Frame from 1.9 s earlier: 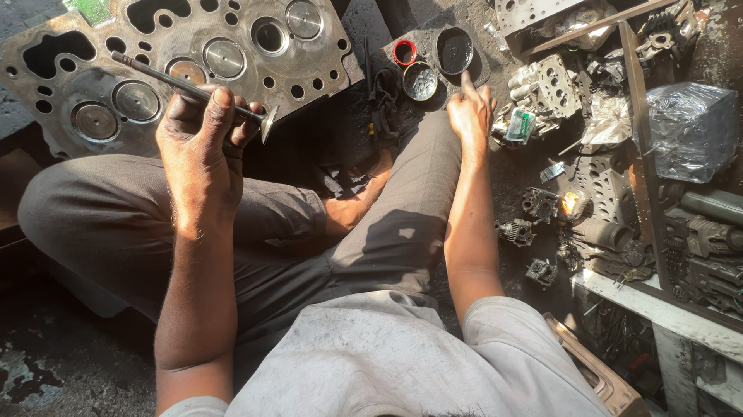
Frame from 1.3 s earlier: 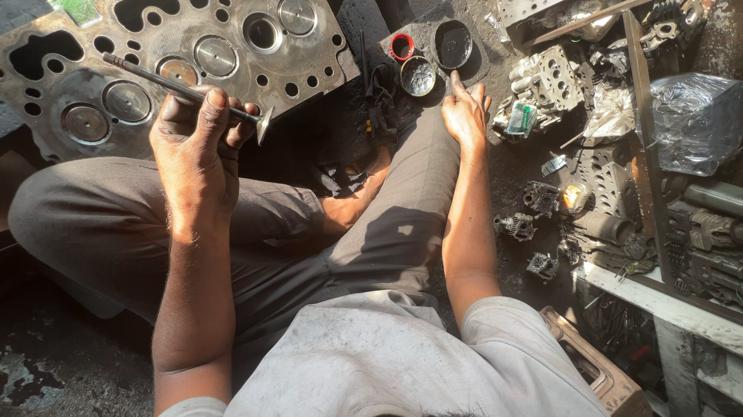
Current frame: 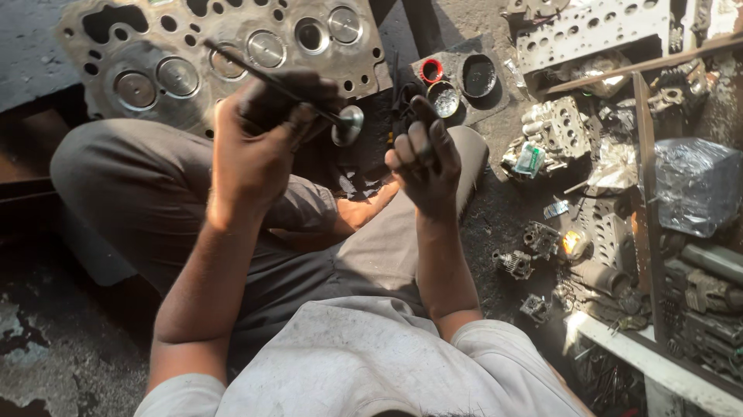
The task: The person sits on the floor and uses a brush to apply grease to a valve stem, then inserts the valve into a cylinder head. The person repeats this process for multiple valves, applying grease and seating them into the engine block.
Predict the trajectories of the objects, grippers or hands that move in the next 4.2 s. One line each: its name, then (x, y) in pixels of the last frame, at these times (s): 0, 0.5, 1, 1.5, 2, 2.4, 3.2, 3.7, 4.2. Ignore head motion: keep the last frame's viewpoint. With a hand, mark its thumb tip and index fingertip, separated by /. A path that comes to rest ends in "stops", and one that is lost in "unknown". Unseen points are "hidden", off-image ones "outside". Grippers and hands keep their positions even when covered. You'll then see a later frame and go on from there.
steel engine valve: (296, 96) (320, 111) (314, 116) (320, 119) (318, 127) (315, 130) (312, 131) (310, 126) (306, 126)
left hand: (313, 106)/(315, 80) (339, 123)/(332, 113) (330, 132)/(327, 113) (331, 135)/(330, 123) (338, 147)/(326, 134) (328, 150)/(326, 133) (326, 150)/(315, 132) (325, 141)/(316, 125) (320, 143)/(317, 128)
right hand: (442, 129)/(415, 102) (368, 161)/(375, 137) (360, 166)/(371, 145) (360, 167)/(367, 145) (359, 172)/(372, 159) (350, 171)/(356, 151) (340, 173)/(352, 153) (343, 164)/(356, 149) (340, 166)/(350, 149)

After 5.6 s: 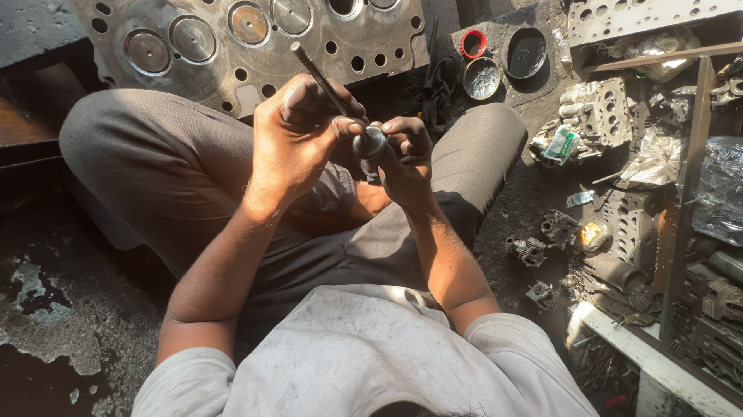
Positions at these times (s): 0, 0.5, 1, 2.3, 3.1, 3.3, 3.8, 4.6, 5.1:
steel engine valve: (341, 107) (338, 110) (336, 106) (321, 136) (305, 110) (309, 97) (355, 68) outside outside
left hand: (355, 120)/(345, 104) (344, 127)/(346, 108) (359, 118)/(345, 105) (345, 143)/(341, 123) (323, 122)/(314, 104) (321, 113)/(314, 95) (351, 132)/(340, 104) (251, 78)/(232, 38) (261, 79)/(248, 54)
right hand: (375, 145)/(387, 129) (367, 147)/(367, 123) (371, 142)/(375, 119) (325, 136)/(328, 129) (362, 137)/(358, 119) (378, 120)/(388, 64) (397, 82)/(470, 1) (381, 16)/outside (381, 20)/outside

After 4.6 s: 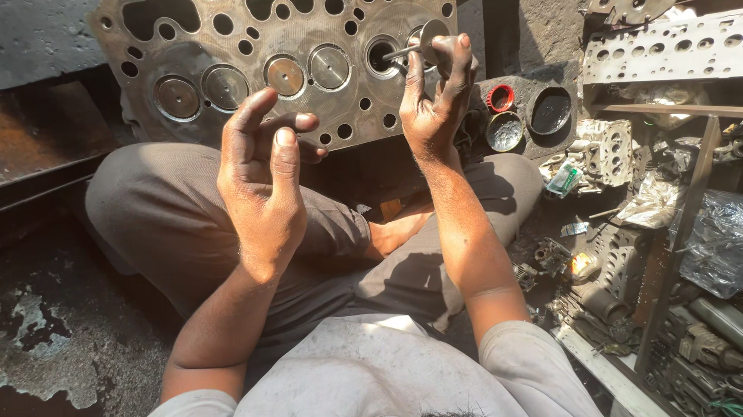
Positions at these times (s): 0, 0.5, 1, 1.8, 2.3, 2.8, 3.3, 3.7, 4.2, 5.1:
steel engine valve: (416, 47) (401, 38) (381, 55) (383, 44) stops
lapping stick with orange suction cup: (467, 134) (467, 134) (467, 134) (467, 134) (467, 134) (467, 134) (467, 134) (467, 134) (467, 134) (432, 70)
dark rag: hidden hidden hidden hidden (358, 164) (375, 30) (377, 112) (370, 163) (393, 202) (393, 202)
left hand: (284, 135)/(268, 93) (295, 138)/(283, 110) (296, 135)/(286, 109) (292, 102)/(280, 68) (288, 93)/(274, 54) (284, 97)/(269, 61) (286, 87)/(272, 49) (293, 93)/(282, 60) (297, 95)/(286, 59) (306, 95)/(294, 61)
right hand: (413, 61)/(466, 38) (417, 73)/(462, 36) (390, 65)/(431, 24) (400, 88)/(415, 6) (349, 167)/(350, 156) (385, 40)/(391, 14) (390, 84)/(386, 69) (351, 174)/(357, 166) (448, 138)/(453, 123) (405, 68)/(405, 53)

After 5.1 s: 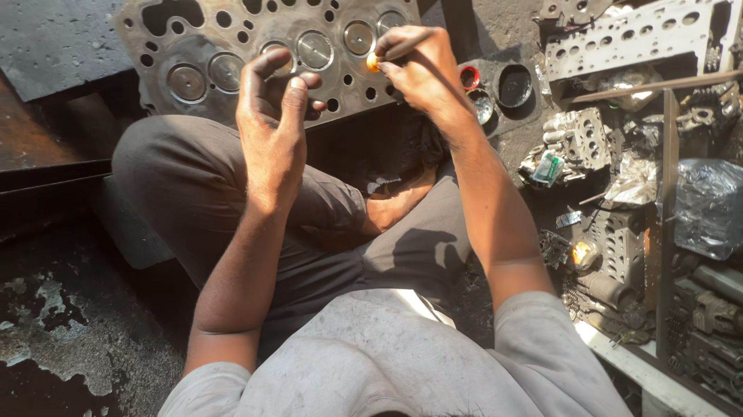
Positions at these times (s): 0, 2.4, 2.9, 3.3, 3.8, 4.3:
steel engine valve: (359, 37) hidden hidden hidden (416, 5) (321, 6)
lapping stick with orange suction cup: (401, 49) (367, 10) outside outside (505, 31) (464, 91)
right hand: (382, 65)/(380, 53) outside outside outside (508, 24)/(476, 21) (428, 113)/(433, 129)

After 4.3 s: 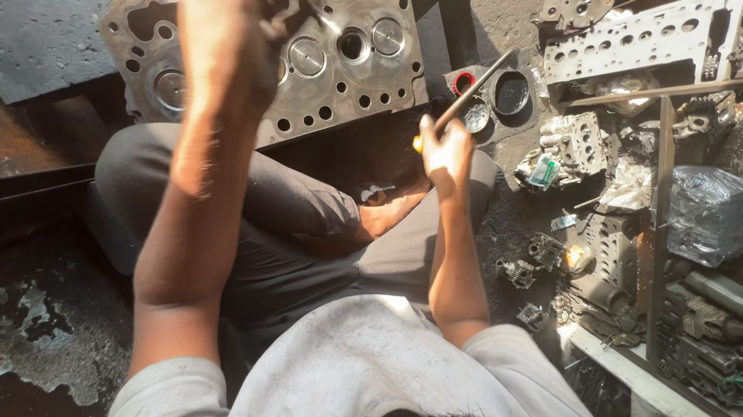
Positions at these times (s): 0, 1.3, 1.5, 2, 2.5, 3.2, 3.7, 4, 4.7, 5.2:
steel engine valve: (316, 14) (228, 37) (242, 14) (273, 79) (269, 127) (299, 25) (335, 54) (323, 43) (317, 29) (321, 34)
lapping stick with orange suction cup: (462, 100) (400, 141) stops
dark rag: (374, 189) hidden hidden hidden hidden hidden (343, 168) hidden hidden hidden
left hand: outside (215, 19)/(206, 19) (247, 3)/(234, 2) (252, 94)/(261, 62) (233, 157)/(232, 132) (294, 57)/(279, 39) (341, 49)/(343, 33) (326, 23)/(327, 16) (309, 18)/(311, 15) (315, 17)/(319, 20)
right hand: (426, 119)/(431, 135) (341, 223)/(348, 231) (336, 220)/(346, 227) (332, 217)/(348, 222) (341, 217)/(353, 215) (341, 202)/(351, 199) (340, 175)/(348, 168) (432, 139)/(434, 126) (492, 108)/(499, 97) (494, 105)/(502, 96)

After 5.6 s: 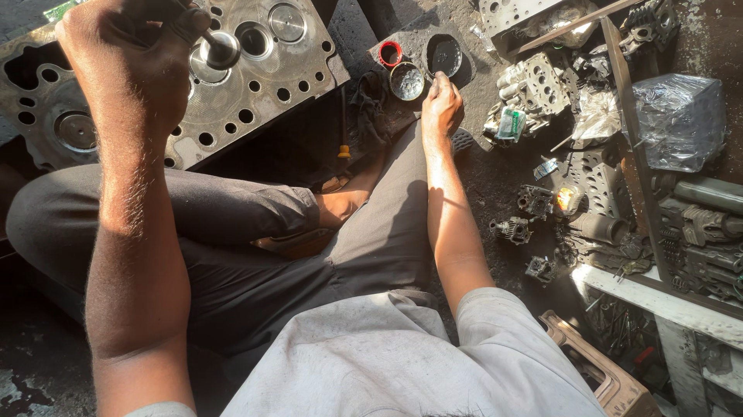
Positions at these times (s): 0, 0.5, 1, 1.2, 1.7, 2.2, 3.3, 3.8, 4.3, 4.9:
steel engine valve: (202, 32) (203, 33) (201, 29) (213, 28) (301, 73) (312, 96) (305, 120) (304, 112) stops
left hand: (193, 18)/(194, 17) (191, 17)/(193, 20) (189, 14)/(191, 18) (211, 16)/(211, 13) (316, 83)/(312, 65) (327, 113)/(323, 92) (320, 135)/(331, 130) (335, 142)/(317, 117) (327, 129)/(330, 116) (320, 133)/(325, 124)
right hand: (435, 75)/(440, 61) (433, 100)/(443, 71) (440, 96)/(453, 75) (446, 93)/(450, 73) (408, 135)/(398, 99) (367, 151)/(378, 123) (356, 159)/(377, 129) (358, 157)/(364, 134) (350, 159)/(342, 125) (352, 165)/(345, 132)

